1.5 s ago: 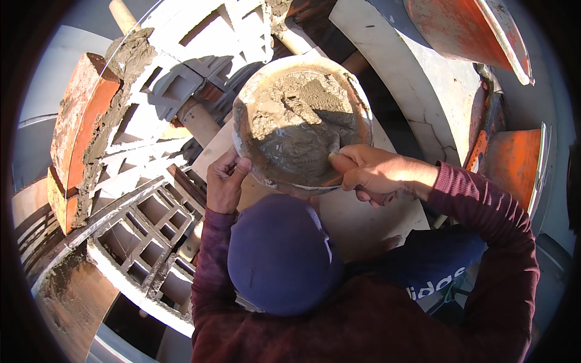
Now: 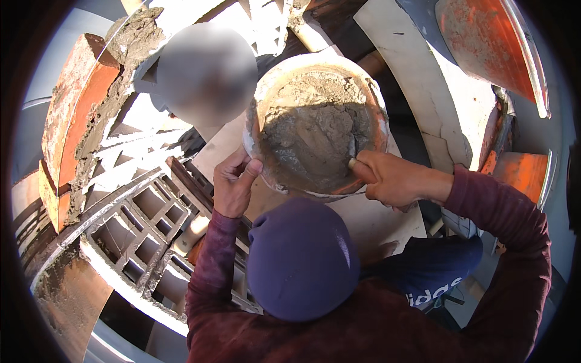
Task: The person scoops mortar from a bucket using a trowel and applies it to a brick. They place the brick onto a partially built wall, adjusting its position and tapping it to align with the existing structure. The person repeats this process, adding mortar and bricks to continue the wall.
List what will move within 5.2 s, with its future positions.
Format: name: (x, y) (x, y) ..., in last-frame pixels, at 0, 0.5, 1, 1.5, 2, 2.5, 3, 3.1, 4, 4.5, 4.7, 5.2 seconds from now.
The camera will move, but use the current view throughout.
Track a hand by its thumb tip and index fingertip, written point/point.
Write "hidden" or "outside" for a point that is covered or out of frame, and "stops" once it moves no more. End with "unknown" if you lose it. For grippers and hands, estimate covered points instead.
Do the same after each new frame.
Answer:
steel trowel with wooden handle: (352, 152) (328, 165) (376, 176) (346, 149) (337, 173) (363, 94) (342, 103) (356, 125) (362, 96) (336, 163) (350, 165) (360, 144)
left hand: (260, 160)/(258, 142) (262, 161)/(265, 143) (260, 155)/(260, 134) (258, 161)/(258, 145) (257, 157)/(257, 140) (259, 155)/(259, 137) (254, 153)/(254, 132) (255, 151)/(254, 129) (257, 158)/(258, 140) (256, 160)/(256, 141) (257, 158)/(256, 136) (255, 154)/(252, 129)
right hand: (371, 190)/(370, 178) (372, 178)/(350, 180) (434, 203)/(410, 195) (384, 189)/(378, 176) (381, 176)/(355, 183) (439, 154)/(414, 121) (387, 137)/(374, 116) (399, 157)/(386, 132) (385, 160)/(379, 144) (371, 172)/(356, 179) (412, 169)/(374, 182) (394, 159)/(396, 160)

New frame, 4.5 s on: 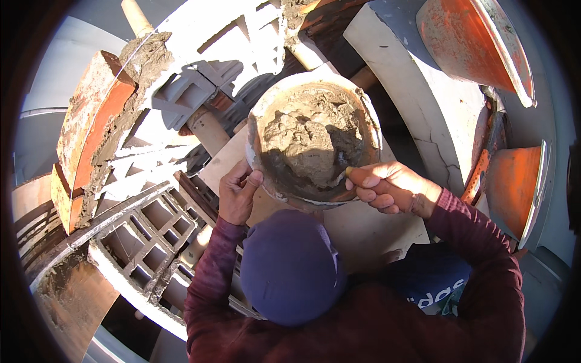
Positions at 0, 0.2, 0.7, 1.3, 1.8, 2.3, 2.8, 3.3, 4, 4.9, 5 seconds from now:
steel trowel with wooden handle: (334, 172) (346, 173) (357, 154) (367, 149) (366, 162) (337, 174) (366, 166) outside (262, 31) (344, 147) (348, 148)
left hand: (261, 171)/(261, 154) (262, 169)/(261, 150) (260, 165)/(257, 143) (257, 164)/(254, 142) (257, 166)/(253, 144) (260, 166)/(254, 142) (246, 170)/(249, 148) (275, 194)/(256, 181) (268, 195)/(245, 183) outside/(359, 352) outside/(362, 352)
right hand: (367, 179)/(354, 187) (404, 173)/(370, 188) (389, 166)/(391, 167) (395, 172)/(402, 162) (390, 187)/(399, 181) (365, 193)/(357, 180) (410, 204)/(407, 190) outside (316, 71)/(331, 64) (366, 157)/(362, 150) (370, 157)/(368, 148)

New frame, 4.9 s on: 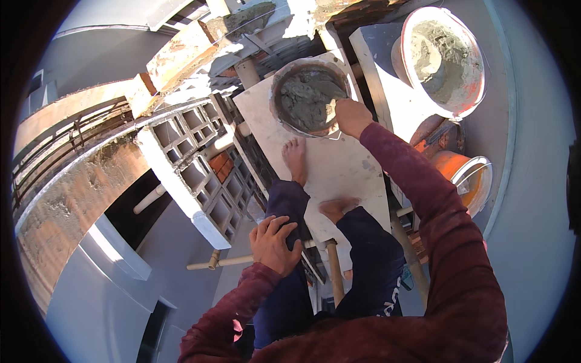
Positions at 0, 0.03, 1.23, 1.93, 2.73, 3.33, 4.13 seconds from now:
steel trowel with wooden handle: (330, 105) (333, 107) (329, 124) outside (288, 34) (300, 44) (276, 36)
left hand: (297, 243)/(294, 225) (299, 245)/(296, 227) (328, 257)/(327, 244) (324, 252)/(323, 240) (326, 248)/(325, 237) stops
right hand: (342, 116)/(342, 111) (345, 116)/(346, 111) (353, 153)/(350, 145) outside (302, 55)/(304, 69) (309, 71)/(315, 85) (288, 59)/(303, 61)

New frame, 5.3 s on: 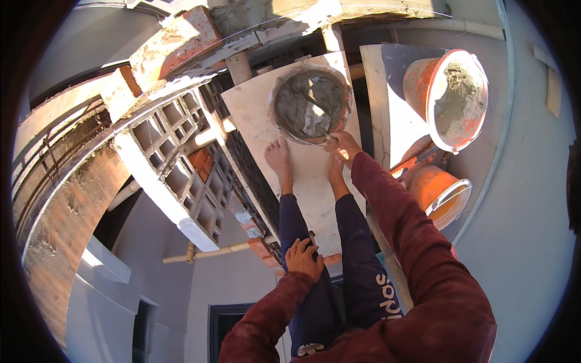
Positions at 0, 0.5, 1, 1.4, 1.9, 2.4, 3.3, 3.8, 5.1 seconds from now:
steel trowel with wooden handle: (318, 124) (347, 115) outside (361, 103) (329, 115) (318, 123) (342, 141) outside (341, 37)
left hand: (320, 257)/(316, 248) (319, 251)/(316, 240) (317, 249)/(314, 240) (317, 250)/(314, 241) (316, 256)/(311, 247) (318, 259)/(314, 249) (316, 250)/(313, 239) (312, 248)/(308, 237) (309, 255)/(306, 245)
right hand: (325, 147)/(329, 146) (371, 151)/(372, 140) (355, 20)/(346, 11) (380, 149)/(389, 140) (342, 135)/(343, 131) (321, 143)/(325, 139) (370, 172)/(376, 166) (445, 35)/(445, 25) (345, 69)/(349, 72)

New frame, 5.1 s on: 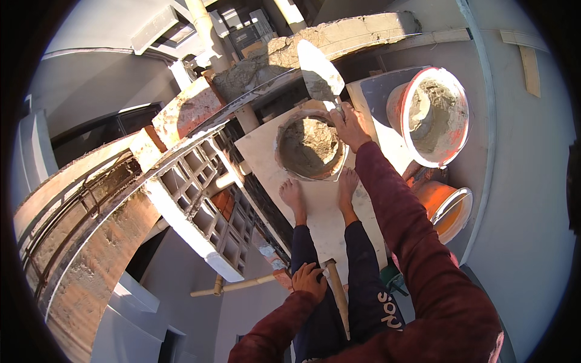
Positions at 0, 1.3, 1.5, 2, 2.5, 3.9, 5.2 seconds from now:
steel trowel with wooden handle: (324, 83) (316, 162) stops
red clay brick: hidden (359, 289) (359, 289) (359, 289) (359, 289) (374, 287) (435, 320)
left hand: (324, 279)/(321, 271) (284, 266)/(281, 256) (291, 264)/(289, 249) (432, 342)/(448, 331) (447, 346)/(466, 327) (436, 337)/(450, 322) (427, 331)/(431, 295)
right hand: (331, 112)/(337, 113) (345, 263)/(345, 256) (349, 293)/(346, 291) (362, 293)/(360, 288) (355, 293)/(354, 289) (371, 288)/(374, 279) (437, 328)/(445, 298)

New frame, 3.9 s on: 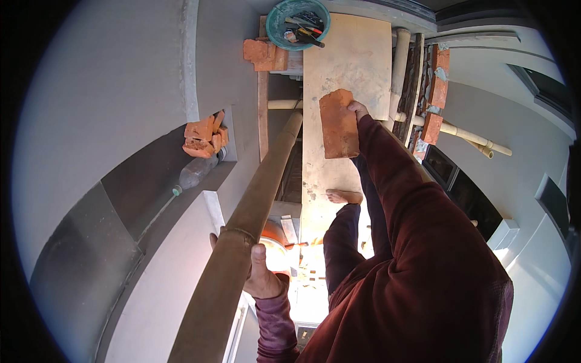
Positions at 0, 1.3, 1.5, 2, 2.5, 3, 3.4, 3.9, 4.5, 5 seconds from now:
red clay brick: (340, 124) (300, 306) (307, 319) (317, 314) (323, 290) (326, 293) (326, 292) (326, 291) (325, 294) (321, 284)
left hand: (255, 247)/(219, 235) (306, 306)/(298, 293) (321, 303)/(319, 290) (356, 255)/(356, 250) (312, 224)/(313, 222) (311, 244)/(307, 238) (314, 245)/(307, 239) (316, 246)/(308, 241) (330, 276)/(328, 278) (328, 286)/(324, 291)
right hand: (344, 107)/(333, 101) (300, 313)/(290, 301) (309, 323)/(297, 313) (312, 308)/(315, 315) (318, 286)/(324, 291) (325, 292)/(328, 291) (322, 288)/(327, 291) (323, 287)/(327, 291) (319, 291)/(316, 289) (337, 238)/(324, 236)

